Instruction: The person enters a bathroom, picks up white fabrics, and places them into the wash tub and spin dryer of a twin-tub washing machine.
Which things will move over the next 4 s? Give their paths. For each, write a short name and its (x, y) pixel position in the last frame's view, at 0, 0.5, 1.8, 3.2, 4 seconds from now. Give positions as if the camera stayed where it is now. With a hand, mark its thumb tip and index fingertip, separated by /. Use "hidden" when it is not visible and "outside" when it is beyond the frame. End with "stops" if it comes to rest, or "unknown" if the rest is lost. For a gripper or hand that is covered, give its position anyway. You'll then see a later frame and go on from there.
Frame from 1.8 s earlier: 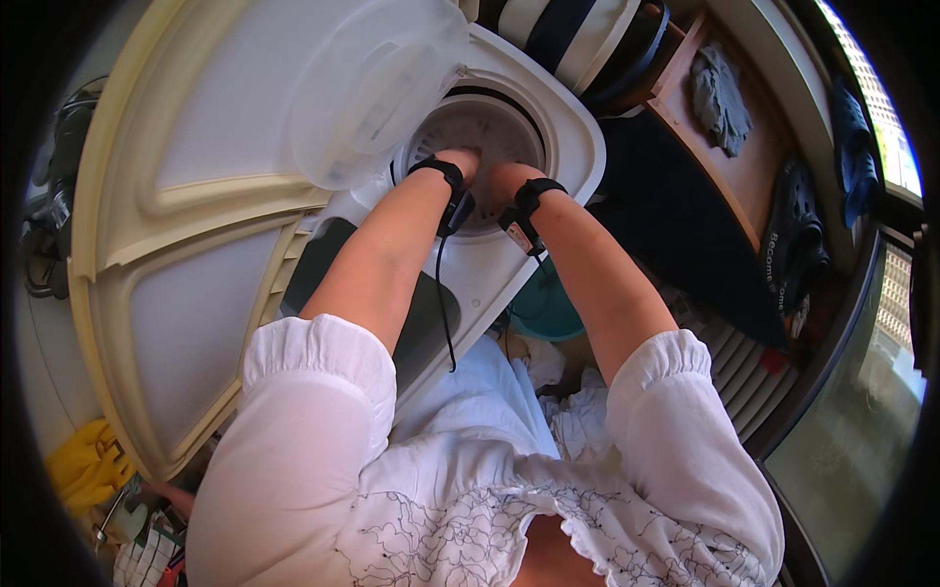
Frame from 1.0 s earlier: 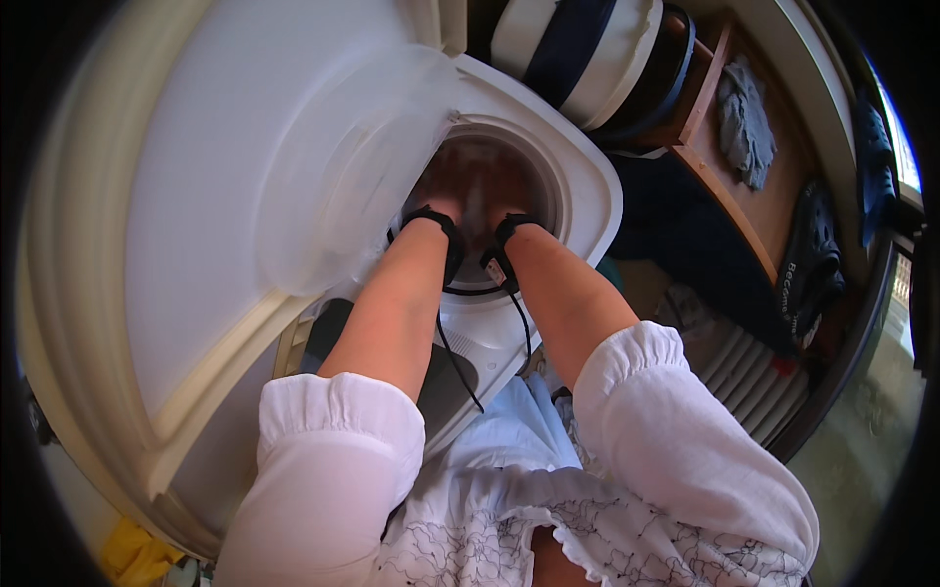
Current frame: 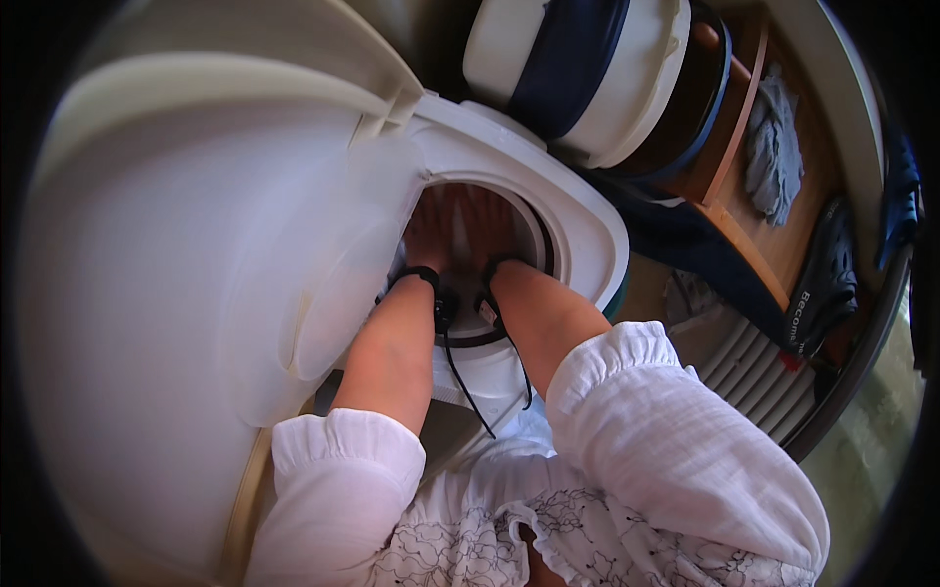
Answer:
small yellow-rimmed spin-dryer lid: (154, 308) (154, 308) (205, 257) (456, 269) (456, 269)
round slotted plastic spin cover: (461, 242) (445, 192) hidden hidden hidden
left hand: (440, 228)/(448, 192) (432, 199)/(434, 180) (530, 388)/(533, 382) (453, 359)/(460, 328) (447, 365)/(448, 342)
right hand: (465, 234)/(464, 191) (460, 233)/(446, 173) (612, 366)/(634, 336) (601, 427)/(613, 421) (615, 411)/(624, 405)

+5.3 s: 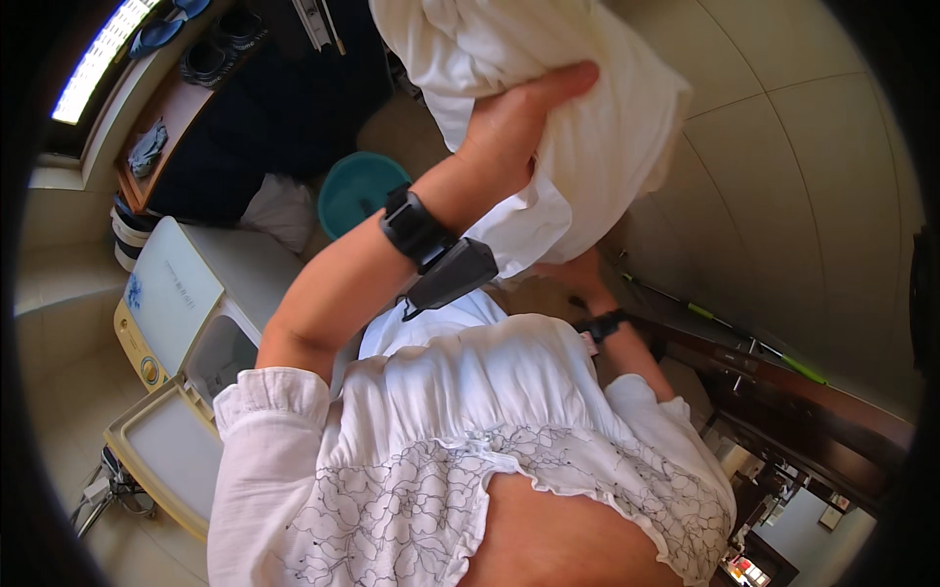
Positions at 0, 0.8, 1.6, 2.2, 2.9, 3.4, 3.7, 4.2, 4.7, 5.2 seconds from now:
large white fabric: (551, 117) (204, 322) (232, 449) (255, 436) (252, 378) (257, 381) (254, 401) stops
large white fabric: hidden (536, 202) (536, 202) (536, 202) (536, 202) (536, 202) (536, 202) (555, 208) (553, 209) (571, 194)
left hand: (585, 77)/(577, 61) (195, 453)/(181, 408) (210, 467)/(204, 450) (310, 480)/(299, 512) (279, 360)/(247, 343) (260, 398)/(245, 393) (371, 322)/(360, 309) (475, 275)/(468, 250) (483, 265)/(474, 260) (499, 277)/(483, 253)
right hand: (543, 253)/(569, 207) (279, 137)/(266, 133) (249, 386)/(178, 339) (228, 428)/(201, 419) (403, 264)/(383, 243) (489, 266)/(488, 242) (531, 270)/(543, 246) (555, 227)/(576, 197) (554, 228)/(575, 198) (614, 231)/(618, 221)

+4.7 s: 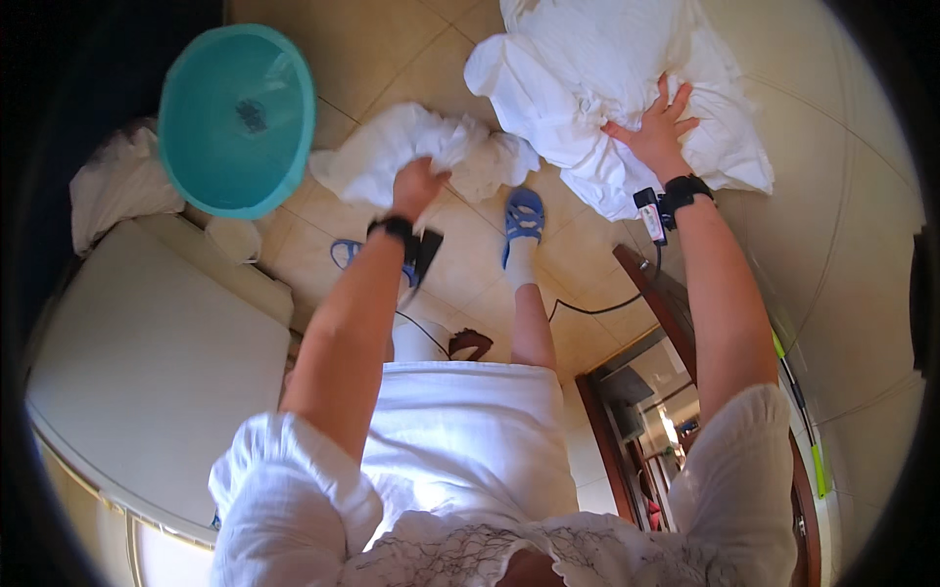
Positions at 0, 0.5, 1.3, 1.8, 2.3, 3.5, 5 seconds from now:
large white fabric: (617, 95) (765, 182) hidden hidden hidden hidden (179, 487)
small white cloth: (419, 154) (325, 333) hidden hidden hidden hidden hidden
left hand: (447, 175)/(430, 163) (435, 437)/(389, 333) unknown
right hand: (604, 122)/(661, 74) (769, 257)/(786, 235) (750, 375)/(859, 353) (626, 470)/(738, 292) (891, 403)/(900, 349) unknown

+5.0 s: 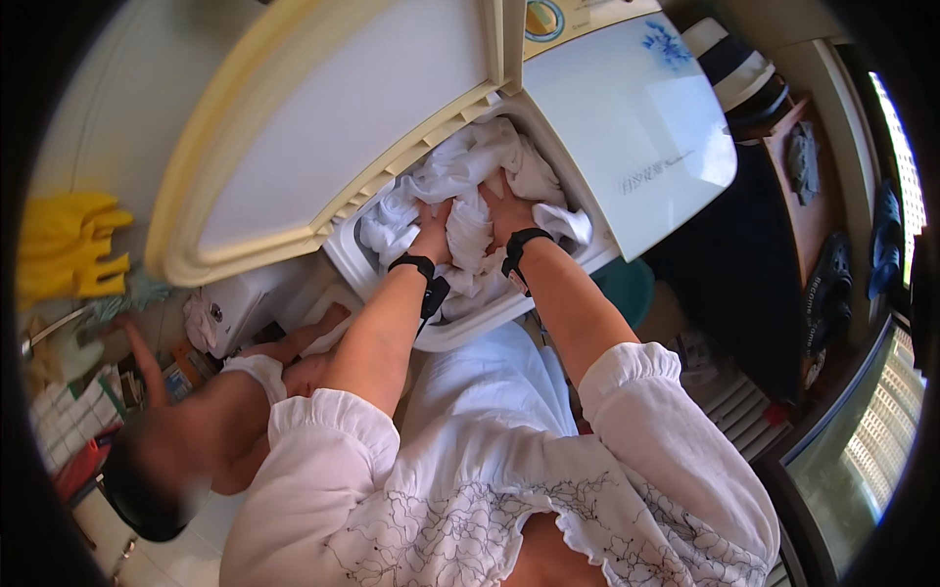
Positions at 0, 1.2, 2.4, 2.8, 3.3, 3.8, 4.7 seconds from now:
large white fabric: (473, 205) (454, 207) (458, 208) (458, 203) (461, 204) (473, 213) (469, 207)
left hand: (463, 255)/(450, 191) (444, 229)/(440, 220) (460, 258)/(440, 207) (457, 254)/(448, 217) (437, 253)/(432, 225) (458, 194)/(443, 178) (468, 260)/(448, 204)
right hand: (485, 249)/(477, 177) (477, 217)/(478, 184) (481, 238)/(486, 214) (477, 220)/(483, 207) (470, 209)/(468, 198) (493, 210)/(495, 166) (493, 234)/(493, 183)

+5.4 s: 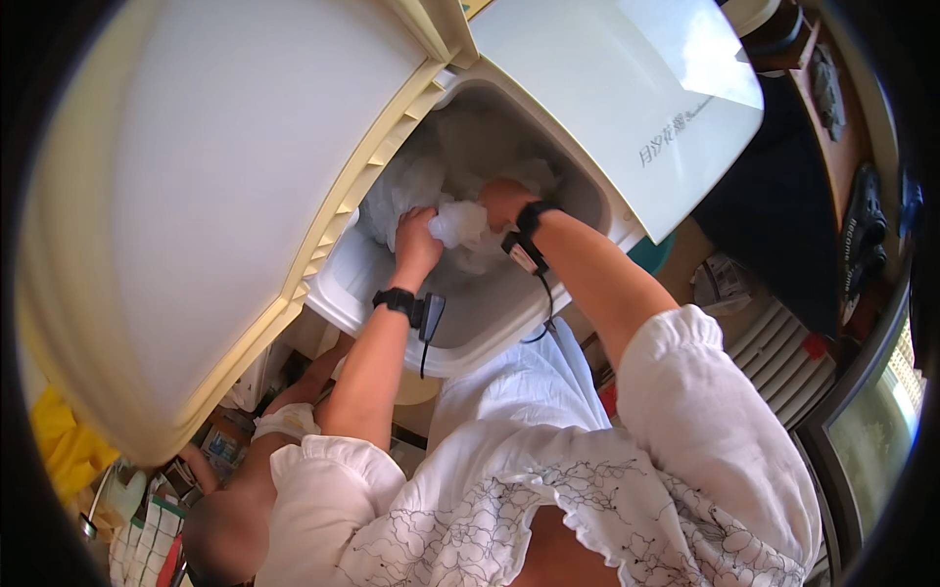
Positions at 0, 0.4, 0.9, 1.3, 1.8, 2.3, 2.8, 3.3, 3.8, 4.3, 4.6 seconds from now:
large yellow-rimmed wash-tub lid: (220, 183) (220, 183) (220, 183) (220, 183) (220, 183) (220, 183) (206, 219) (459, 308) (445, 235) (408, 298) (408, 298)
large white fabric: (455, 198) (428, 259) (454, 197) (457, 183) (457, 191) (451, 206) (491, 221) (491, 221) hidden hidden hidden
left hand: (432, 232)/(435, 213) (369, 330)/(360, 324) (464, 251)/(435, 200) (477, 249)/(436, 194) (455, 224)/(446, 193) (450, 217)/(444, 193) unknown
right hand: (497, 219)/(491, 205) (500, 284)/(484, 262) (502, 214)/(486, 152) (487, 222)/(475, 158) (480, 192)/(474, 160) (477, 203)/(470, 172) (626, 215)/(629, 162) (686, 231)/(691, 193) (681, 247)/(683, 218) (597, 316)/(586, 295) (457, 442)/(442, 428)

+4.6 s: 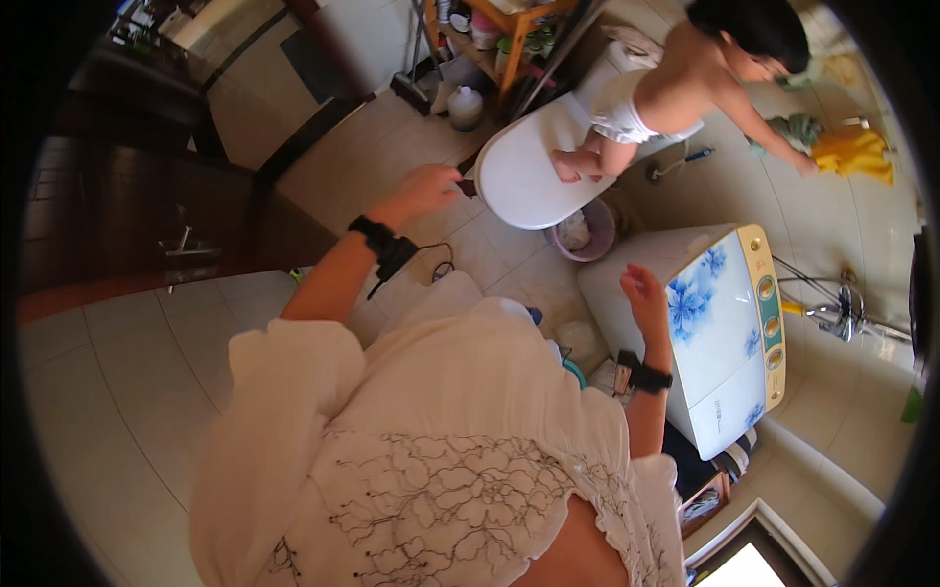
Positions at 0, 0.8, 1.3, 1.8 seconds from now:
dark brown wooden door: (139, 220) (143, 207) (132, 234) (134, 260)
left hand: (454, 197)/(454, 183) (211, 215)/(187, 196) (180, 266)/(162, 264) (186, 273)/(183, 273)
right hand: (623, 278)/(627, 266) (467, 85)/(471, 78) (383, 74)/(389, 74) (261, 51)/(267, 49)

